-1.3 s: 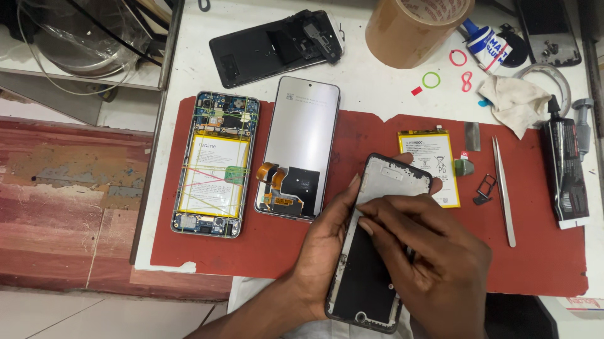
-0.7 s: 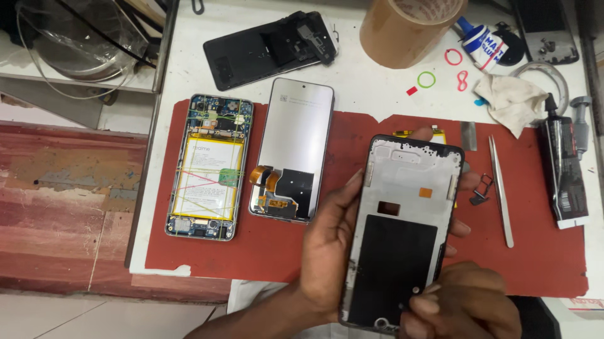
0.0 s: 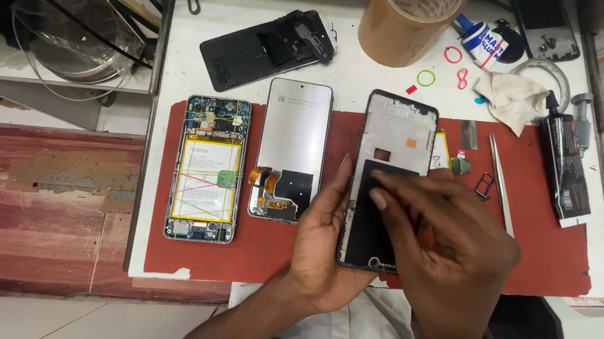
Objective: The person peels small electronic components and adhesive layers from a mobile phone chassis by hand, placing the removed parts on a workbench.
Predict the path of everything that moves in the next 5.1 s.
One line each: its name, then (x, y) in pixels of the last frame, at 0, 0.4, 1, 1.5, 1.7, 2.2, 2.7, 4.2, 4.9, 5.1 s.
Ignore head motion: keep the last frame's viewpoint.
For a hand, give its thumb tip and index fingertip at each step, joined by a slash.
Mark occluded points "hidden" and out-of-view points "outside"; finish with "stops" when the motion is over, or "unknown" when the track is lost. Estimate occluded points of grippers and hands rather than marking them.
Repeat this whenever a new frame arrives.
silver and black phone chassis frame: (388, 184) (384, 184) (380, 187) stops
left hand: (340, 168)/(392, 171) (339, 166)/(394, 172) (341, 165)/(400, 172) (343, 170)/(405, 174) (341, 170)/(405, 171) (339, 167)/(406, 169) (343, 170)/(406, 173) (339, 164)/(400, 174) (338, 169)/(414, 187) (339, 164)/(416, 180)
right hand: (379, 191)/(390, 165) (371, 211)/(373, 188) (366, 211)/(369, 189) (366, 205)/(371, 189) (367, 207)/(372, 191) (359, 212)/(363, 194) (365, 210)/(367, 196) (357, 229)/(359, 211) (360, 233)/(366, 214) (361, 240)/(360, 223)

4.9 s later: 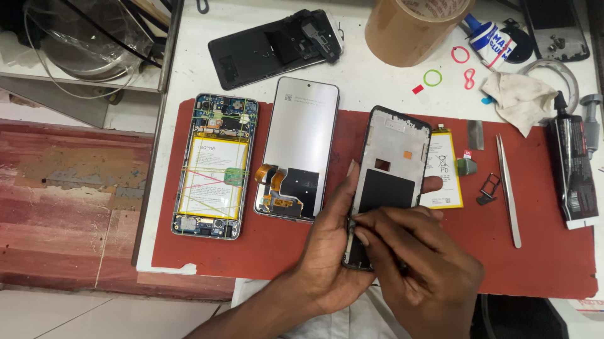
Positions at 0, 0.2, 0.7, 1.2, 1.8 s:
left hand: (344, 168)/(421, 187) (345, 164)/(423, 180) (347, 164)/(421, 183) (348, 160)/(422, 173) (350, 159)/(434, 180)
right hand: (366, 233)/(372, 214) (367, 239)/(366, 222) (367, 238)/(371, 220) (368, 242)/(371, 222) (354, 260)/(356, 242)

